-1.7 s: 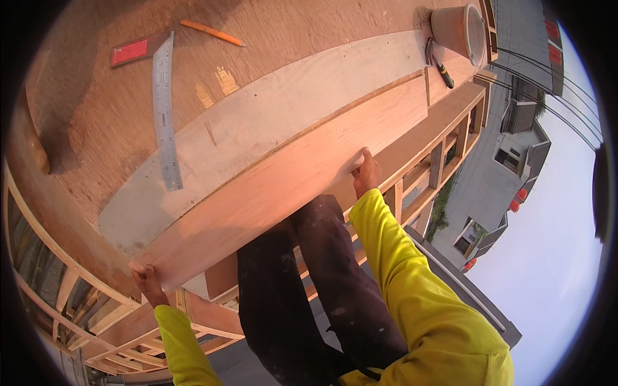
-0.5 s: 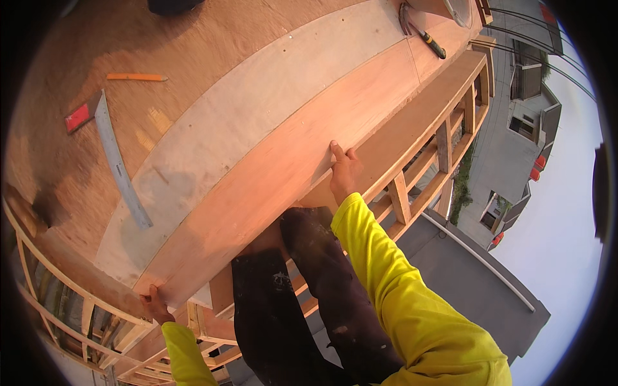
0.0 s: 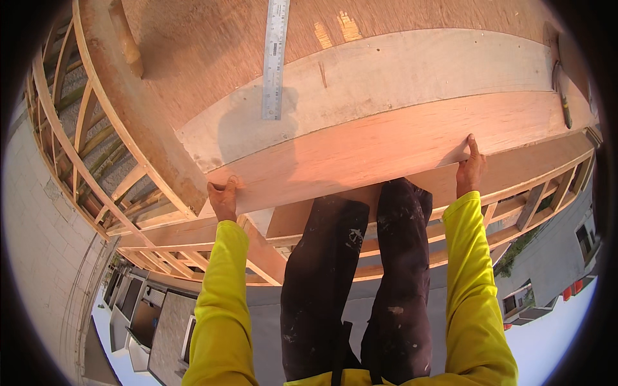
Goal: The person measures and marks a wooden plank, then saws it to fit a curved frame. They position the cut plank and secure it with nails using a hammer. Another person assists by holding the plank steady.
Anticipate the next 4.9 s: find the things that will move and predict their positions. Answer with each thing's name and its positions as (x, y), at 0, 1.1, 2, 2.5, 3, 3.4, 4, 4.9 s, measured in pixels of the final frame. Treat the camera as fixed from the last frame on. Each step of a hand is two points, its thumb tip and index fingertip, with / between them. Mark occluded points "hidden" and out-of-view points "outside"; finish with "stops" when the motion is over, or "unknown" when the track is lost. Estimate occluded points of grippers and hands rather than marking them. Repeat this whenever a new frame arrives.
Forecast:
long reddish plywood plank: (381, 148) (400, 142) (466, 120) (466, 119) (468, 117) (508, 127) stops
orange pencil: outside outside outside outside outside (522, 102) (500, 154) (522, 140)
left hand: (231, 175)/(223, 183) (384, 168)/(368, 119) (337, 132)/(343, 87) outside outside (500, 85)/(501, 81) (482, 134)/(486, 134) (486, 118)/(510, 96)
right hand: (472, 134)/(467, 144) (467, 130)/(470, 134) (444, 125)/(455, 146) (447, 130)/(459, 149) (443, 136)/(452, 149) (513, 142)/(498, 142) (478, 144)/(482, 135) (518, 125)/(512, 118)

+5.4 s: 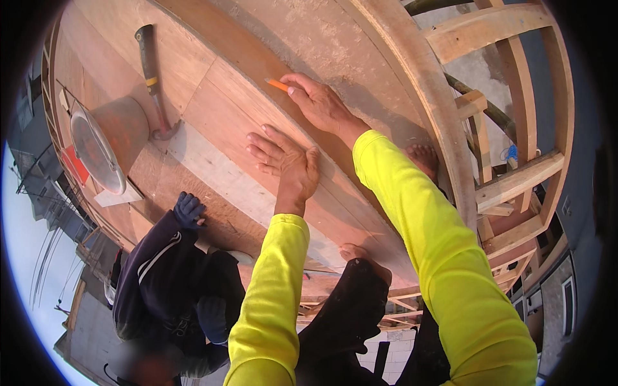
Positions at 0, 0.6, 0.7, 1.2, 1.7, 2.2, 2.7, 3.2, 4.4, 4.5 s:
orange pencil: (283, 87) (306, 115) (297, 105) (277, 90) (296, 109) (322, 129) (345, 161) (306, 116) (381, 202) (383, 205)
left hand: (314, 147)/(262, 129) (311, 154)/(260, 131) (312, 152)/(261, 127) (312, 149)/(261, 124) (308, 150)/(257, 124) (306, 144)/(253, 120) (300, 149)/(250, 125) (307, 149)/(257, 125) (285, 127)/(239, 103) (283, 126)/(238, 105)
right hand: (290, 91)/(285, 83) (312, 114)/(301, 111) (302, 103)/(292, 99) (283, 85)/(276, 78) (296, 102)/(287, 97) (317, 123)/(309, 120) (334, 152)/(326, 149) (304, 112)/(297, 108) (372, 192)/(368, 191) (373, 193)/(368, 193)

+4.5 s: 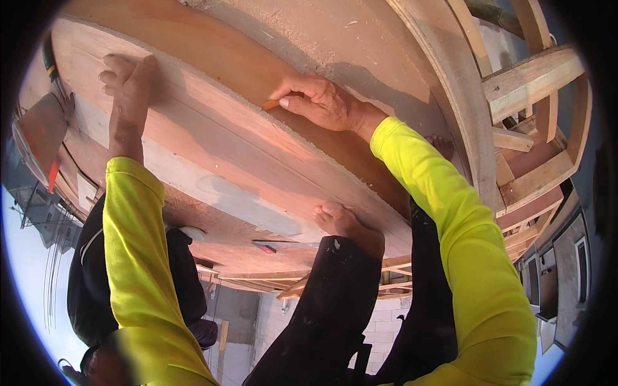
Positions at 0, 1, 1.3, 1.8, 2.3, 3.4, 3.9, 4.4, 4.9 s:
long reddish plywood plank: (201, 128) (201, 128) (201, 128) (201, 128) (201, 128) (201, 128) (201, 128) (201, 128) (312, 160)
orange pencil: (273, 103) (367, 170) (355, 159) (395, 202) (398, 204) (422, 227) (431, 232) (416, 221) (491, 192)
left hand: (146, 55)/(112, 57) (330, 173)/(259, 134) (324, 168)/(257, 131) (312, 164)/(250, 131) (347, 170)/(293, 149) (328, 165)/(263, 140) (317, 162)/(253, 135) (328, 162)/(263, 139) (382, 180)/(330, 191)
right hand: (294, 107)/(286, 108) (366, 168)/(357, 164) (365, 169)/(357, 165) (397, 199)/(391, 199) (404, 202)/(398, 199) (423, 224)/(421, 226) (435, 232)/(434, 233) (422, 221)/(421, 223) (478, 196)/(489, 177)

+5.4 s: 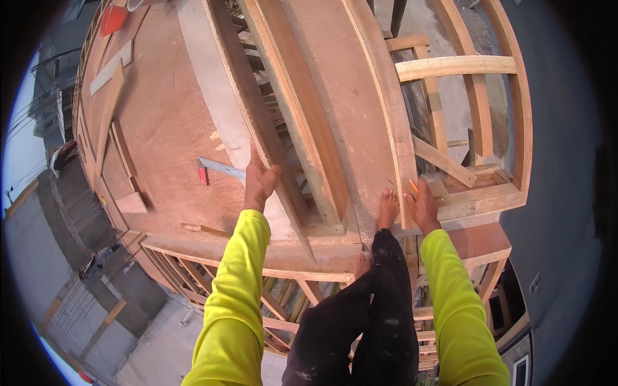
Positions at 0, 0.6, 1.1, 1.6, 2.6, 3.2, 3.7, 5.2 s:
long reddish plywood plank: (253, 111) (234, 146) (212, 179) (172, 251) (266, 19) (278, 28) (269, 22) (269, 22)
orange pencil: (414, 187) (422, 205) (303, 272) (294, 218) outside (285, 0) (241, 117) (170, 146)
steel try square with red handle: (219, 167) (219, 167) (219, 167) (219, 167) (219, 167) (219, 167) (221, 167) (174, 167)
left hand: (274, 163)/(258, 139) (232, 186)/(233, 178) (210, 283)/(214, 274) (151, 231)/(153, 211) (278, 151)/(294, 152) (281, 144)/(278, 144) (250, 171)/(248, 180) (309, 328)/(313, 321)
right hand: (405, 193)/(418, 175) (419, 207)/(420, 196) (324, 244)/(307, 226) (322, 224)/(336, 201) outside (309, 10)/(320, 5) (238, 120)/(243, 115) (462, 301)/(467, 307)

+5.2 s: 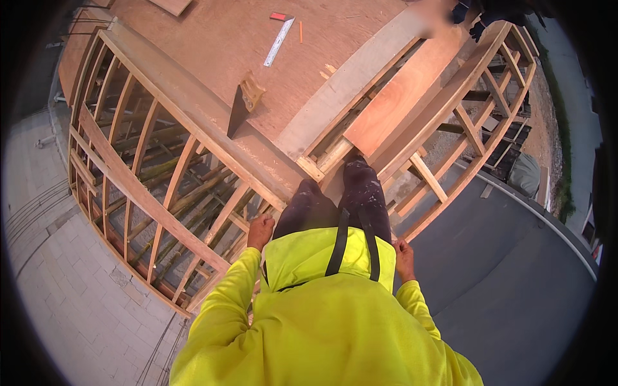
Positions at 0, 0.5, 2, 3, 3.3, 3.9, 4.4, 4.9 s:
hand saw with wooden handle: (243, 103) (243, 103) (375, 191) (433, 207) (426, 166) (411, 108) (398, 70) (392, 63)
left hand: (272, 221)/(271, 219) (278, 165)/(270, 160) (353, 254)/(362, 227) (379, 199)/(372, 200) (424, 174)/(414, 173) (456, 41)/(454, 42) (461, 32)/(461, 30) (459, 30)/(458, 29)
right hand: (392, 242)/(391, 248) (430, 225)/(430, 229) (399, 231)/(389, 223) (477, 230)/(480, 227) (480, 194)/(487, 190) (487, 90)/(494, 94) (473, 57)/(481, 61) (467, 55)/(475, 58)

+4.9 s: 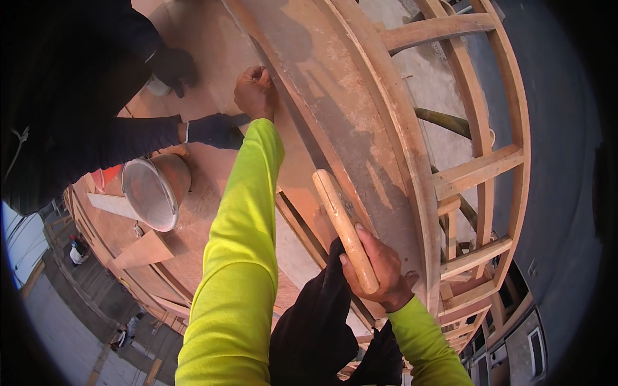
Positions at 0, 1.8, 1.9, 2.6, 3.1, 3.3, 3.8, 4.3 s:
hand saw with wooden handle: (323, 179) (294, 132) (299, 148) (279, 76) (280, 84) (315, 171) (296, 121) (277, 84)
right hand: (344, 258)/(357, 226) (313, 219)/(319, 167) (325, 246)/(331, 198) (297, 173)/(304, 123) (303, 185)/(309, 138) (332, 260)/(341, 214) (316, 223)/(321, 182) (290, 177)/(297, 130)

